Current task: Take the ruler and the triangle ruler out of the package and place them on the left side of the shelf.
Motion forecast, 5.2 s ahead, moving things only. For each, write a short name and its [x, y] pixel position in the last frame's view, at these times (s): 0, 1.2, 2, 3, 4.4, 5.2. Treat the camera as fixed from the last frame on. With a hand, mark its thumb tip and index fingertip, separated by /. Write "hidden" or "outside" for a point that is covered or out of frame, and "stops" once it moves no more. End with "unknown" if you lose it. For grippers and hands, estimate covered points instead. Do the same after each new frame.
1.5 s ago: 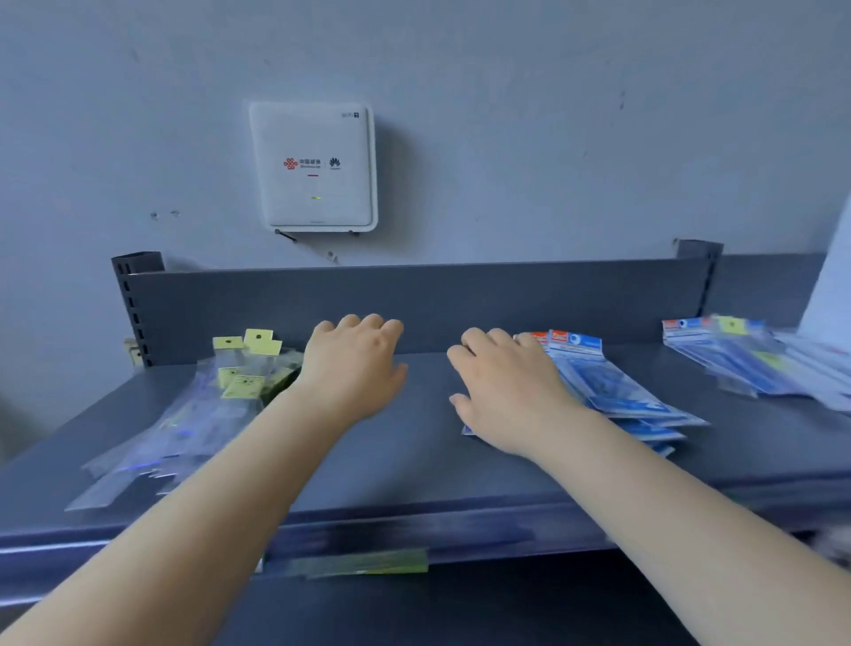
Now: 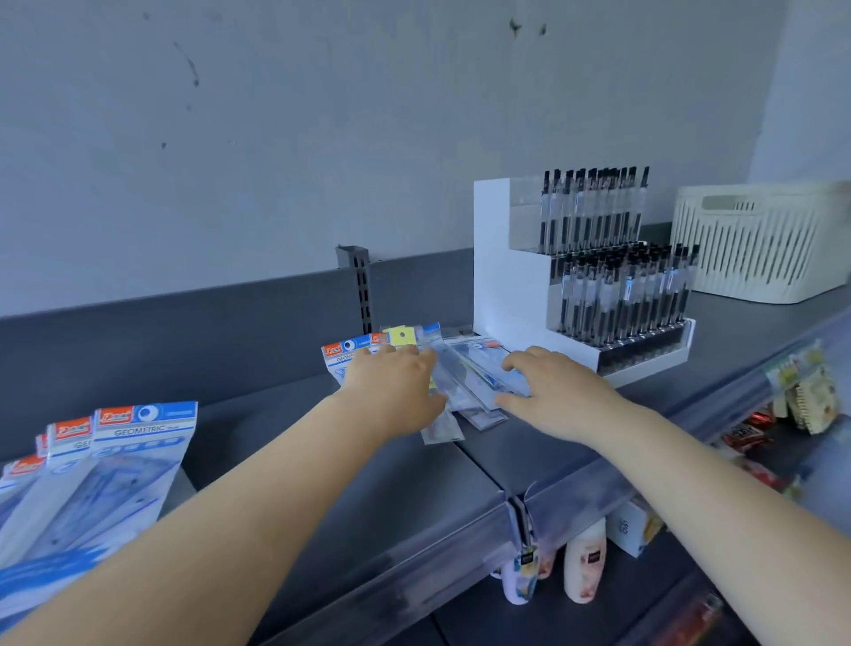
ruler in yellow-label sleeve: hidden [390, 370] [92, 498] hidden hidden hidden
clear ruler in plastic sleeve: hidden [490, 355] [269, 421] hidden hidden hidden
left hand: [443, 380]/[432, 354] [389, 366]/[384, 357] [78, 539]/[105, 488] unknown
right hand: [491, 390]/[497, 360] [496, 371]/[485, 345] [276, 461]/[259, 422] unknown

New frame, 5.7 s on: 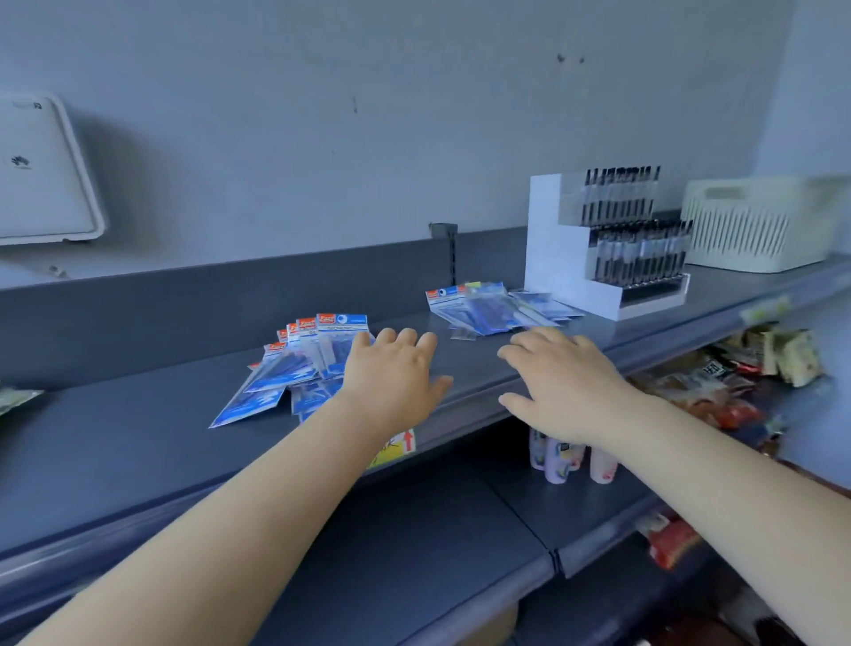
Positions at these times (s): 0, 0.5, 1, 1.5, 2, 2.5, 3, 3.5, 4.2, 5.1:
purple-tinted ruler in clear sleeve: hidden hidden hidden hidden [465, 322] [476, 291] [436, 266] [321, 277] [246, 301] [25, 410]
blue and white geometry ruler set pack: hidden [550, 291] [550, 291] [550, 291] [551, 293] [558, 265] [534, 255] [433, 277] [326, 328] hidden
left hand: [453, 369]/[429, 337] [529, 331]/[509, 308] [523, 310]/[503, 298] [496, 316]/[472, 322] [465, 323]/[456, 323] [469, 307]/[472, 298] [442, 299]/[442, 285] [330, 319]/[331, 300] [254, 340]/[252, 324] [43, 465]/[32, 442]
right hand: [490, 387]/[495, 352] [563, 338]/[564, 315] [554, 310]/[552, 298] [529, 316]/[524, 304] [540, 315]/[541, 288] [553, 290]/[547, 277] [501, 288]/[491, 277] [410, 307]/[407, 281] [324, 329]/[318, 316] [139, 455]/[151, 419]

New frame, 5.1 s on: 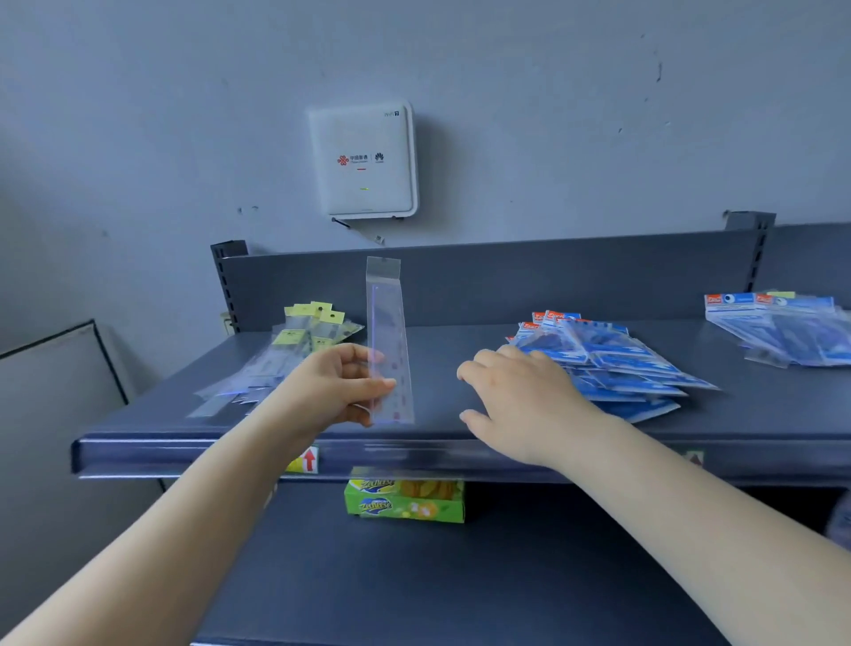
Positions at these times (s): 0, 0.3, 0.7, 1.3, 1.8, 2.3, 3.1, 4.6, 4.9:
purple-tinted ruler in clear sleeve: [388, 341] [313, 323] [279, 334] hidden hidden hidden hidden hidden hidden
clear ruler in plastic sleeve: hidden hidden hidden hidden hidden hidden hidden [775, 332] [794, 303]
left hand: [392, 383]/[389, 365] [315, 359]/[314, 344] [265, 328]/[260, 310] [391, 332]/[386, 310] [616, 370]/[597, 333] [811, 393]/[772, 358] outside/[827, 320] [764, 336]/[782, 330] [793, 331]/[800, 316]
right hand: [450, 396]/[454, 369] [372, 378]/[382, 356] [328, 358]/[341, 338] [446, 352]/[456, 332] [700, 394]/[701, 354] outside outside outside outside

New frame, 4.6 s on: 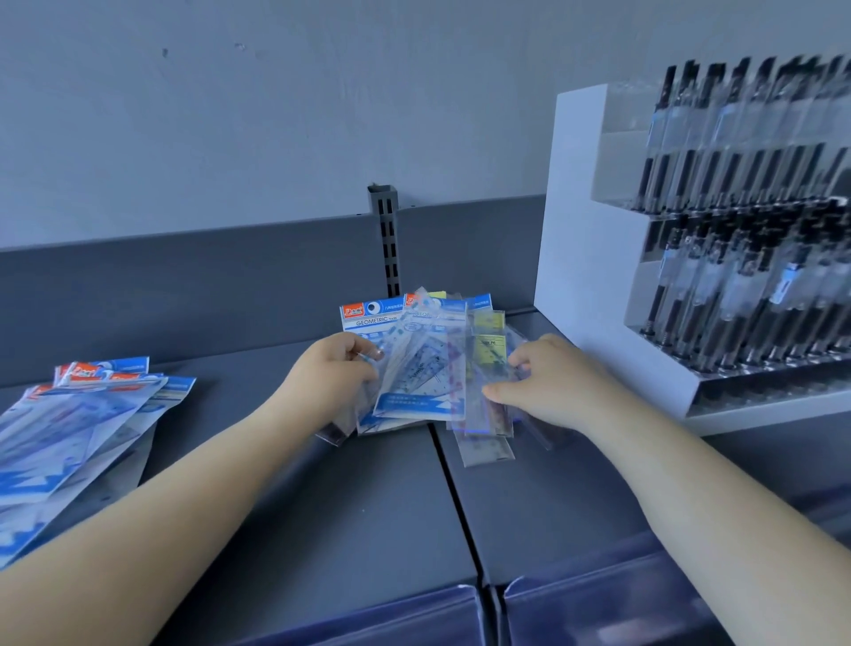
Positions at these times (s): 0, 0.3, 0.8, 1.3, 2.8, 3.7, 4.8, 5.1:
clear ruler in plastic sleeve: [375, 366] [380, 328] [371, 302] [196, 332] outside hidden hidden hidden
clear ruler in plastic sleeve: [525, 386] [505, 351] [456, 324] [300, 359] outside hidden hidden hidden
left hand: [364, 373]/[381, 363] [382, 368]/[382, 350] [380, 340]/[369, 319] [214, 370]/[191, 350] outside outside [320, 485]/[328, 407] [406, 379]/[387, 365]
right hand: [482, 383]/[507, 371] [493, 365]/[506, 338] [462, 340]/[455, 312] [296, 371]/[294, 333] outside outside [394, 533]/[444, 446] [475, 429]/[503, 376]

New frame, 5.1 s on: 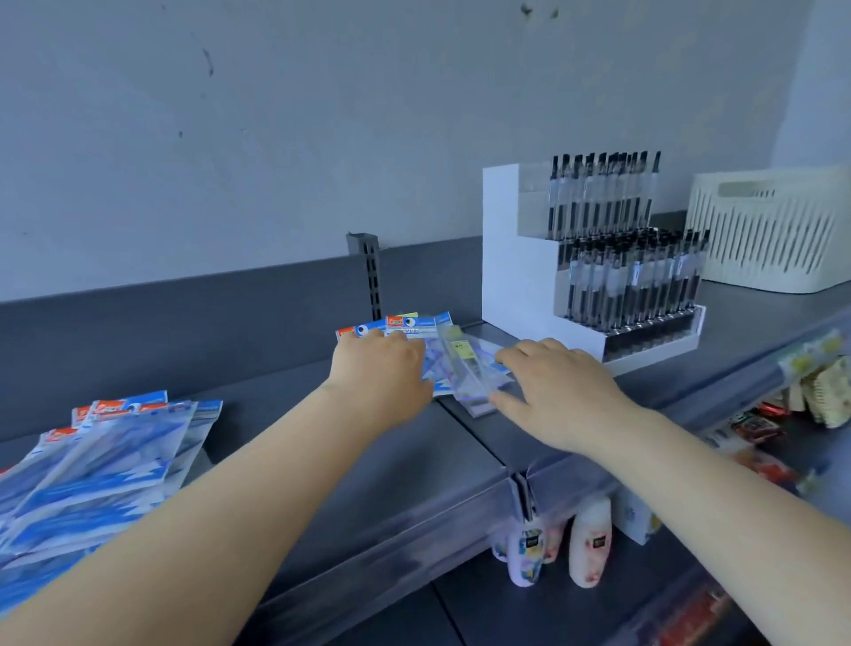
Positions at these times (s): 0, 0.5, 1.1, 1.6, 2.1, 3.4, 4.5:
blue triangle ruler pack: [423, 349] [423, 349] [404, 347] [321, 321] [176, 310] [3, 479] [3, 479]
purple-tinted ruler in clear sleeve: hidden hidden [456, 313] [453, 303] [356, 321] outside hidden
left hand: [426, 359]/[407, 354] [426, 369]/[398, 360] [391, 384]/[379, 364] [302, 370]/[312, 366] [194, 408]/[191, 386] outside outside
right hand: [483, 380]/[490, 350] [435, 381]/[449, 347] [480, 334]/[467, 327] [460, 334]/[453, 320] [361, 367]/[356, 338] outside outside

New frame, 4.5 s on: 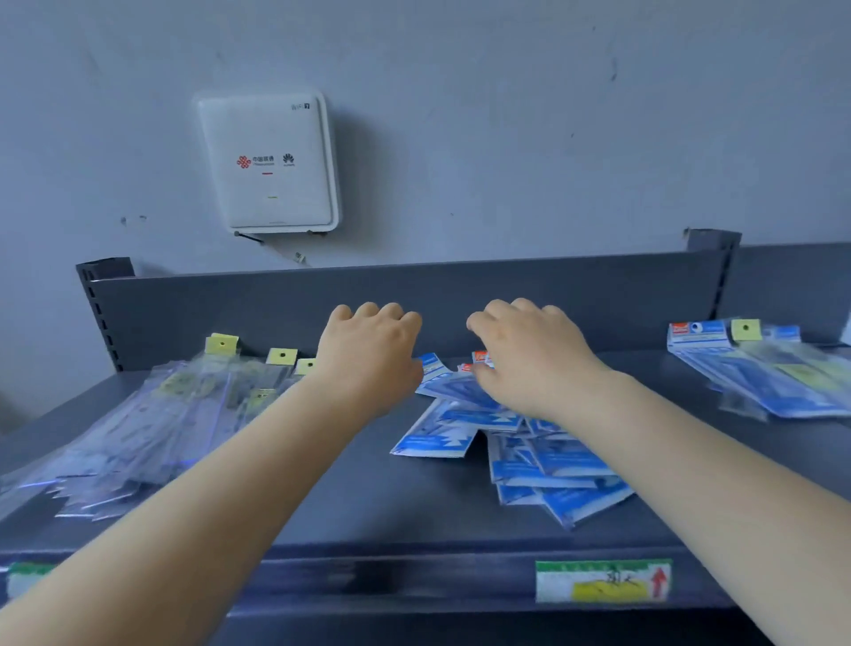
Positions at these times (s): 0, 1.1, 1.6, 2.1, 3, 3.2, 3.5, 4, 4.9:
blue triangle ruler pack: [725, 362] [725, 362] [725, 362] [704, 366] [604, 268] [536, 332] [513, 371] stops
ruler in yellow-label sleeve: hidden hidden outside outside [775, 300] [691, 298] [511, 315] [261, 361] hidden
left hand: [420, 341]/[416, 318] [831, 390]/[786, 365] [805, 392]/[779, 381] [742, 385]/[686, 361] [608, 302]/[621, 290] [536, 325]/[519, 308] [400, 348]/[400, 325] [172, 366]/[179, 341] [327, 344]/[326, 326]
right hand: [467, 345]/[464, 318] outside/[850, 381] outside outside [779, 340]/[779, 318] [692, 335]/[691, 314] [517, 345]/[509, 319] [263, 385]/[252, 357] [387, 354]/[387, 331]

